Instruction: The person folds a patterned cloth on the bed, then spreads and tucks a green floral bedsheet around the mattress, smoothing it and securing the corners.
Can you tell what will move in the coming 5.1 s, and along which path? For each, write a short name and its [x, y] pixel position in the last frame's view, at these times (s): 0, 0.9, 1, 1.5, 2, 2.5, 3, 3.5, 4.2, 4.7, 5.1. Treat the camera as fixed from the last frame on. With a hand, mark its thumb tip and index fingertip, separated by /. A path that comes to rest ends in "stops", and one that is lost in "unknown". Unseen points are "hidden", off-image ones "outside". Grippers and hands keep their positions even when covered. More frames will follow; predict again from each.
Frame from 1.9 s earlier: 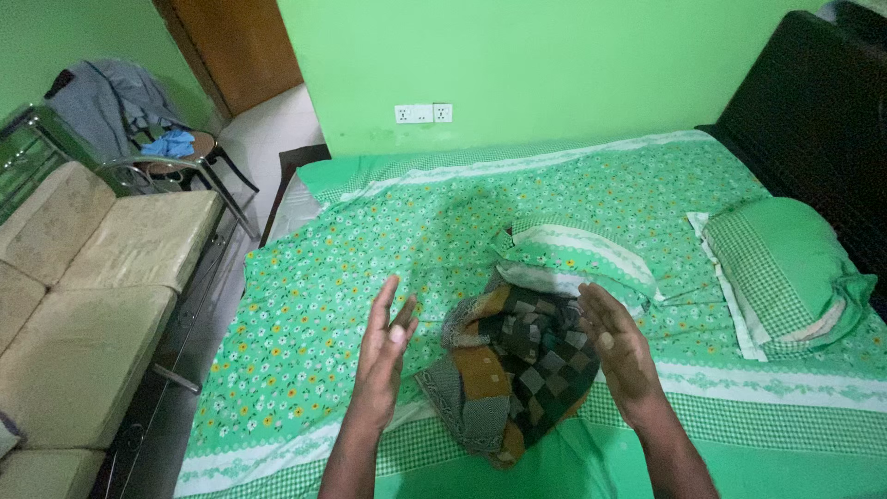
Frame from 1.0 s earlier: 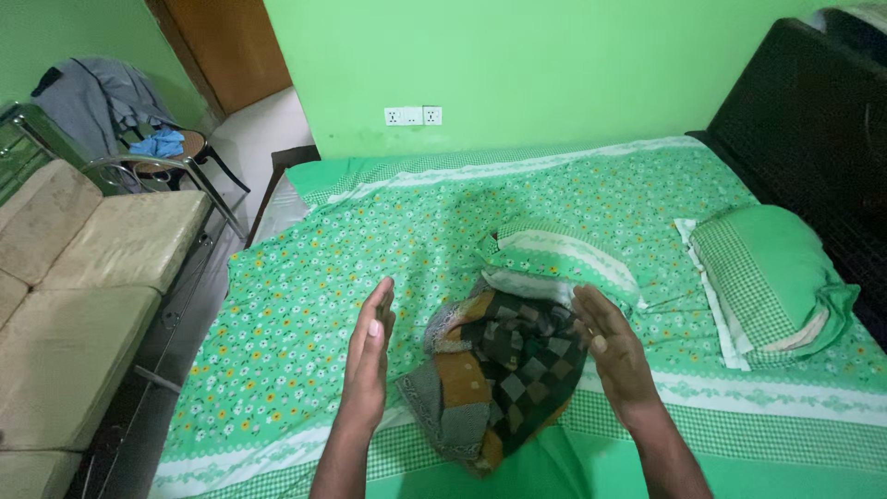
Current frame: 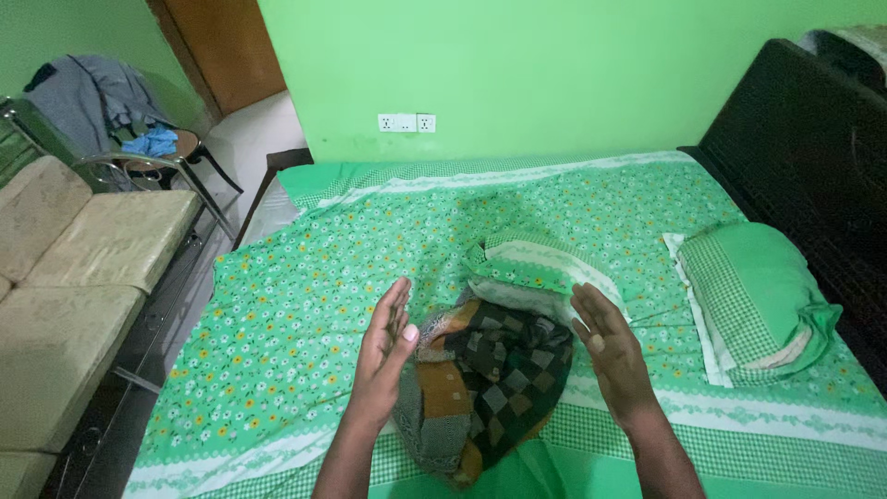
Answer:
orange, grey and checkered patterned cloth: [484, 384] [484, 384] [484, 384] [484, 384] [484, 384] [484, 384] [484, 384] [484, 384] [484, 384] [501, 381] [502, 377]
left hand: [414, 328]/[402, 280] [399, 320]/[392, 274] [400, 319]/[392, 274] [443, 338]/[405, 294] [439, 331]/[405, 297] [424, 331]/[398, 305] [437, 434]/[441, 442] [442, 432]/[441, 438] [455, 368]/[444, 353] [457, 345]/[432, 332] [465, 347]/[454, 345]
right hand: [594, 333]/[588, 286] [578, 337]/[581, 287] [576, 339]/[583, 289] [576, 349]/[614, 313] [619, 367]/[657, 349] [624, 372]/[659, 354] [598, 428]/[602, 416] [581, 427]/[582, 423] [538, 435]/[545, 420] [541, 430]/[552, 421] [554, 441]/[568, 434]

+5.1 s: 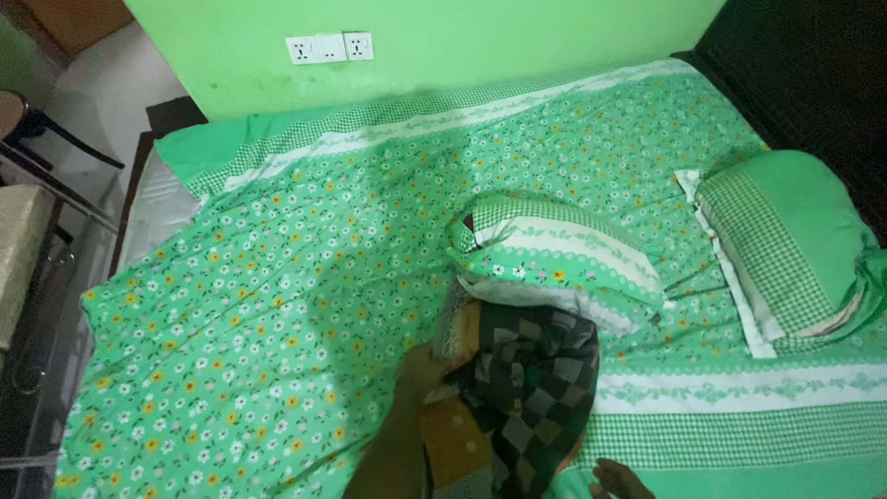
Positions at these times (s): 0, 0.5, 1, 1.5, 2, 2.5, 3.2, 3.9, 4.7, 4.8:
orange, grey and checkered patterned cloth: [510, 399] [513, 416] [536, 446] [555, 474] [639, 433] [797, 383] [847, 374] [769, 380] [800, 334] [808, 342]
left hand: [455, 362]/[438, 358] [488, 338]/[482, 333] [569, 299]/[567, 294] [576, 248]/[579, 252] [563, 390]/[532, 359] [754, 442]/[704, 379] [571, 280]/[616, 218] [377, 253]/[351, 239] [611, 437]/[594, 386] [705, 411]/[681, 309]
right hand: [582, 465]/[595, 447] [604, 484]/[605, 465] outside/[605, 413] [676, 405]/[698, 330] [773, 258]/[762, 255] outside outside outside outside outside

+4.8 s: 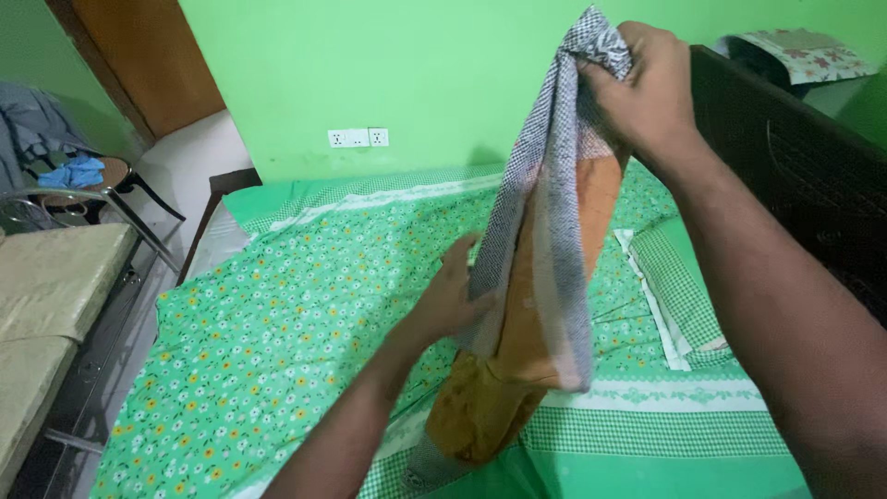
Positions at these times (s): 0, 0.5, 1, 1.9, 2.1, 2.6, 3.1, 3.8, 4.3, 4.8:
orange, grey and checkered patterned cloth: [541, 263] [544, 246] [541, 267] [494, 279] [493, 254] [489, 264] [476, 329] [463, 395] [464, 348] [475, 329]
left hand: [491, 291]/[478, 243] [567, 271]/[513, 232] [511, 288]/[488, 273] [344, 203]/[332, 182] [314, 140]/[289, 111] [312, 104]/[314, 87] [304, 256]/[307, 245] [273, 315]/[319, 323] [277, 271]/[325, 271] [332, 263]/[339, 260]
right hand: [588, 66]/[597, 60] [564, 96]/[561, 100] [579, 96]/[573, 93] [722, 92]/[714, 98] [732, 85]/[720, 78] [735, 84]/[723, 84] [728, 193]/[721, 201] [607, 355]/[587, 356] [650, 262]/[633, 271] [648, 231]/[638, 236]

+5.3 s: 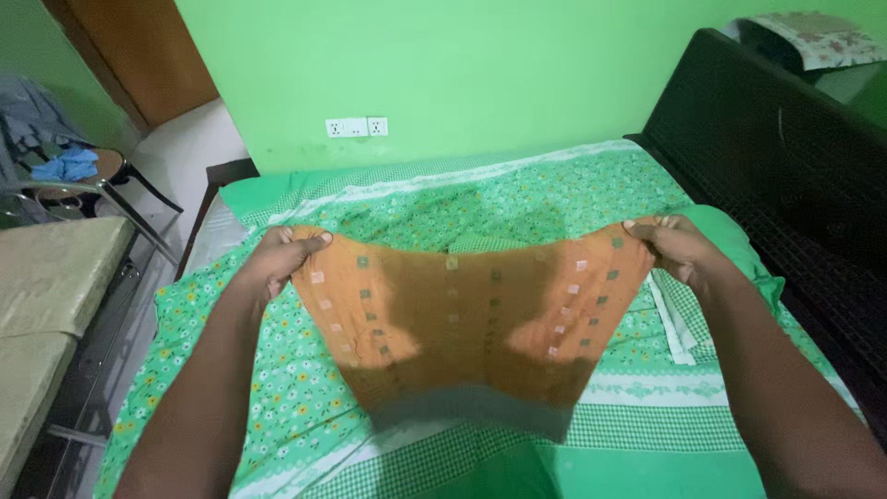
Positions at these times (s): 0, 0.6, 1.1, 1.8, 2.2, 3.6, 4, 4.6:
orange, grey and checkered patterned cloth: [468, 330] [442, 282] [428, 340] [441, 305] [454, 307] [480, 292] [451, 313] [426, 331]
left hand: [328, 238]/[329, 244] [262, 220]/[255, 230] [245, 250]/[242, 259] [300, 208]/[303, 207] [430, 190]/[435, 185] [133, 238]/[133, 227] [83, 174]/[94, 161] [433, 156]/[439, 164]
right hand: [625, 221]/[619, 230] [594, 184]/[580, 195] [571, 201]/[564, 214] [619, 247]/[615, 255] [530, 235]/[527, 240] [859, 136]/[840, 137] unknown

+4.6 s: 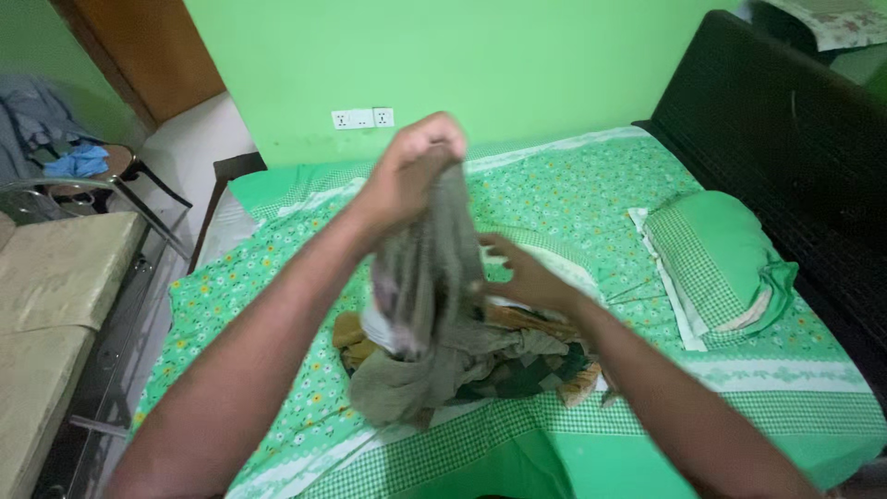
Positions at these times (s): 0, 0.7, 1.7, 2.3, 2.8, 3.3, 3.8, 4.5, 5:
orange, grey and checkered patterned cloth: [437, 326] [491, 267] [516, 332] [550, 380] [538, 385] [545, 395] [546, 393] [519, 290] [519, 355]
left hand: [445, 150]/[450, 159] [316, 205]/[299, 180] [283, 285]/[284, 264] [525, 312]/[524, 296] [558, 324]/[548, 295] [538, 376]/[528, 369] [507, 359]/[509, 348] [309, 135]/[293, 120] [397, 258]/[399, 260]
right hand: [484, 286]/[482, 245] [674, 108]/[674, 122] [812, 198]/[821, 206] [613, 234]/[601, 262] [601, 288]/[610, 299] [665, 258]/[668, 280] [725, 273]/[681, 293] [837, 226]/[864, 228] [761, 286]/[784, 266]

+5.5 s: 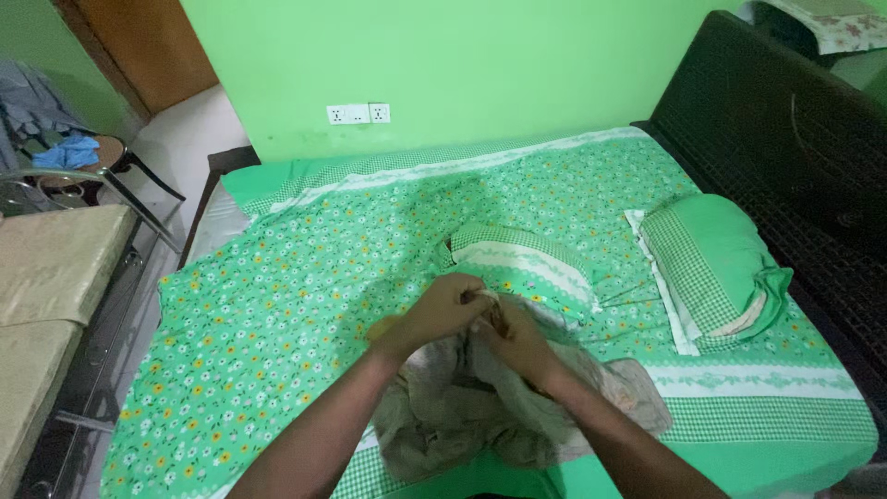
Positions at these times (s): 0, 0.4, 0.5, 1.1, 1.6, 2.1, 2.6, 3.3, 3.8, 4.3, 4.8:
left hand: [488, 301]/[477, 309] [472, 334]/[473, 312] [470, 344]/[470, 327] [473, 333]/[460, 323] [485, 356]/[497, 336] [474, 369]/[476, 343] [441, 393]/[450, 370] [473, 316]/[483, 306] [497, 353]/[506, 349] [500, 359]/[506, 356] [500, 355]/[507, 348]
right hand: [471, 325]/[470, 309] [515, 311]/[516, 310] [520, 317]/[513, 313] [502, 345]/[501, 329] [523, 338]/[514, 336] [519, 349]/[507, 341] [549, 328]/[538, 326] [561, 333]/[536, 340] [536, 349]/[535, 341] [511, 363]/[503, 344] [523, 360]/[514, 348]

